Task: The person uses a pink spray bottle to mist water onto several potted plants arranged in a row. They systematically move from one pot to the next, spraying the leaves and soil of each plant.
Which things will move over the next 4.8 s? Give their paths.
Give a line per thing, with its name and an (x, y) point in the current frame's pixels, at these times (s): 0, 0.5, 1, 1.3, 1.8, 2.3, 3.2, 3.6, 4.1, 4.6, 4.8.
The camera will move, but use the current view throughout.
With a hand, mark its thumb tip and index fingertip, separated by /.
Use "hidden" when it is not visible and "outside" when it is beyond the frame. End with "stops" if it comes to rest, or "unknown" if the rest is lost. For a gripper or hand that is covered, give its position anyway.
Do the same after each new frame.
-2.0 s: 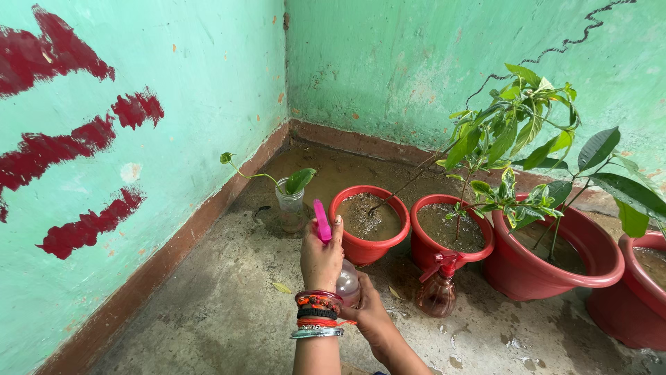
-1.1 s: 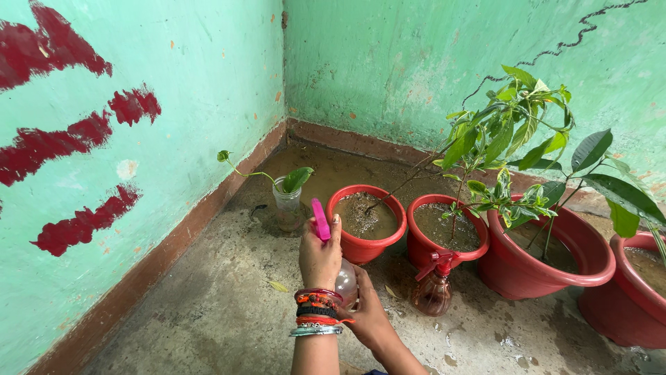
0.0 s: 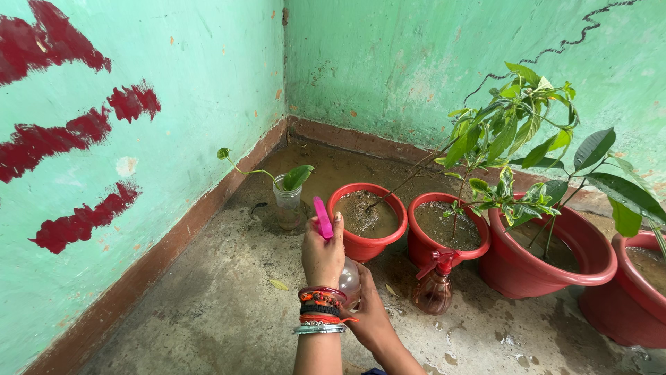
pink spray bottle: (338, 258) (353, 262) (389, 272) (393, 273) (401, 275) (436, 286) (489, 303) (493, 316) (500, 310) (513, 306) (512, 304)
left hand: (339, 214)/(330, 221) (359, 217)/(347, 221) (398, 231)/(384, 238) (404, 233)/(388, 236) (417, 237)/(398, 236) (458, 272)/(411, 226) (504, 319)/(478, 295) (507, 333)/(499, 319) (505, 327)/(483, 298) (502, 304)/(501, 282) (497, 295)/(498, 279)
right hand: (330, 303)/(348, 259) (340, 308)/(361, 266) (363, 304)/(393, 272) (367, 305)/(396, 272) (373, 311)/(402, 277) (410, 312)/(439, 284) (494, 298)/(517, 260) (491, 267)/(485, 267) (509, 266)/(495, 259) (523, 250)/(511, 251) (522, 252)/(510, 246)

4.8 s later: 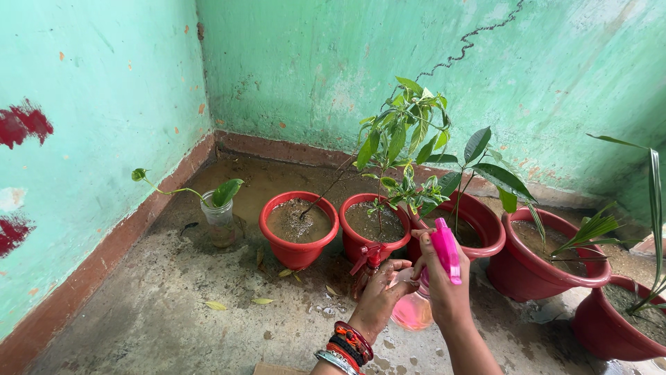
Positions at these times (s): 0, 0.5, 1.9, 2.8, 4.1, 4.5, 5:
pink spray bottle: (424, 285) (427, 277) (428, 293) (426, 307) (453, 301) (499, 319) (528, 336)
left hand: (412, 280)/(414, 266) (409, 273)/(413, 255) (391, 257)/(397, 250) (392, 257)/(398, 252) (411, 275)/(403, 264) (418, 293)/(408, 276) (414, 316)/(405, 296)
right hand: (425, 239)/(418, 236) (435, 228)/(427, 227) (436, 240)/(426, 241) (427, 256)/(417, 256) (459, 259)/(453, 255) (501, 278)/(492, 274) (531, 296)/(517, 289)

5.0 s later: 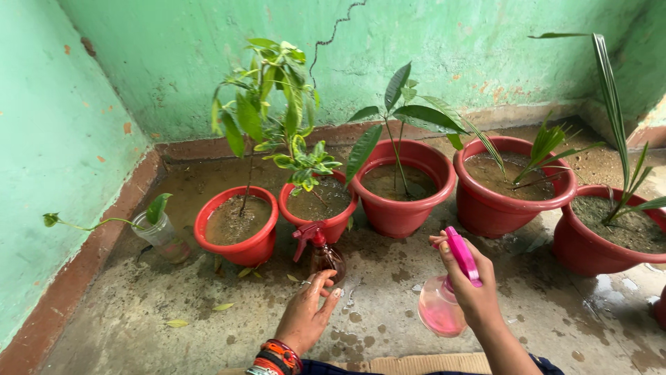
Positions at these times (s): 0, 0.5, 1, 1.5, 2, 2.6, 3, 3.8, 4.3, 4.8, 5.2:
pink spray bottle: (448, 289) (459, 283) (457, 278) (469, 280) (471, 274) (471, 278) (467, 277) (510, 276) (488, 271) (475, 277) (475, 276)
left hand: (339, 293)/(333, 273) (341, 304)/(337, 283) (361, 309)/(358, 287) (395, 259)/(386, 242) (414, 214)/(390, 190) (410, 211)/(396, 197) (411, 211)/(395, 195) (414, 211)/(397, 194) (413, 212)/(398, 193) (421, 209)/(399, 194) (356, 149)/(336, 137)
right hand: (444, 246)/(436, 239) (456, 239)/(446, 240) (457, 234)/(447, 235) (467, 234)/(455, 233) (467, 230)/(458, 228) (468, 231)/(458, 235) (461, 232)/(451, 232) (515, 229)/(506, 227) (481, 226)/(470, 227) (463, 235)/(455, 232) (463, 233)/(453, 229)

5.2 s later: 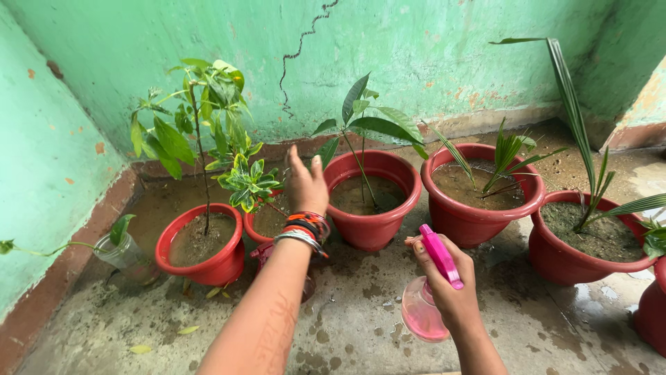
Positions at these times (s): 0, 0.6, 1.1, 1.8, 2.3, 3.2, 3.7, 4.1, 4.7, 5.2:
pink spray bottle: (430, 291) (420, 293) (407, 292) (416, 286) (421, 286) (466, 280) (544, 296) (554, 299) (552, 293) (547, 293)
sapling with long dark green leaves: (347, 132) (350, 142) (356, 152) (357, 157) (347, 146) (354, 134) stops
left hand: (318, 158)/(298, 146) (358, 200)/(353, 190) (370, 213)/(364, 203) (371, 219)/(365, 210) (356, 203)/(353, 194) (381, 211)/(386, 213) (508, 225)/(492, 194) (521, 222)/(511, 190) (516, 235)/(516, 199) (518, 237)/(516, 200)
right hand: (417, 245)/(410, 240) (399, 251)/(397, 248) (390, 251)/(385, 247) (408, 239)/(401, 239) (413, 238)/(406, 237) (468, 228)/(459, 224) (555, 243)/(549, 240) (565, 249)/(557, 248) (561, 243)/(554, 242) (553, 244)/(546, 246)

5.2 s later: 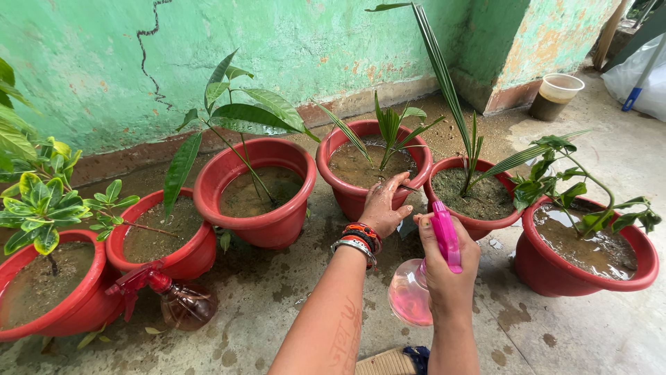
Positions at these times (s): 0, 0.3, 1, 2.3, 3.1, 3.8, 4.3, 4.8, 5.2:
pink spray bottle: (424, 271) (423, 273) (446, 243) (491, 302) (488, 294) (537, 315) (532, 311) (502, 292) (368, 290)
left hand: (411, 210)/(406, 173) (411, 212)/(406, 173) (409, 213)/(405, 174) (466, 262)/(471, 212) (458, 263)/(468, 217) (464, 264)/(467, 219) (463, 264)/(469, 220) (437, 282)/(428, 236) (373, 356)/(356, 265)
right hand: (425, 220)/(421, 222) (421, 225)/(419, 221) (433, 181)/(439, 190) (500, 245)/(497, 247) (492, 241)/(492, 247) (585, 266)/(582, 274) (576, 261)/(574, 271) (521, 239)/(523, 242) (359, 248)/(350, 241)

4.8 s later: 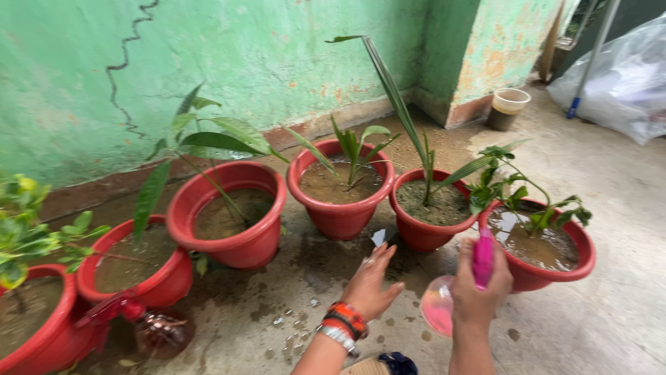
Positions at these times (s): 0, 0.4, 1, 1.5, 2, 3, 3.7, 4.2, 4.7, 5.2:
pink spray bottle: (456, 290) (333, 298) (165, 367) (100, 366) outside outside outside outside outside outside
small variegated plant: (21, 234) (21, 234) (21, 234) (21, 234) (21, 234) (21, 234) (70, 265) (97, 281) (105, 294) (111, 296)
left hand: (403, 287)/(392, 245) (341, 360)/(324, 276) outside/(184, 330) outside/(96, 343) outside/(95, 349) outside/(12, 283) (33, 318)/(49, 300) (74, 319)/(62, 318) (85, 332)/(73, 289) (95, 331)/(93, 295)
right hand: (467, 240)/(470, 243) (318, 258)/(312, 253) outside/(146, 357) (94, 367)/(101, 338) outside/(15, 335) (150, 342)/(156, 339) (156, 354)/(162, 346) (158, 358)/(167, 350) (155, 364)/(165, 355) outside/(142, 373)

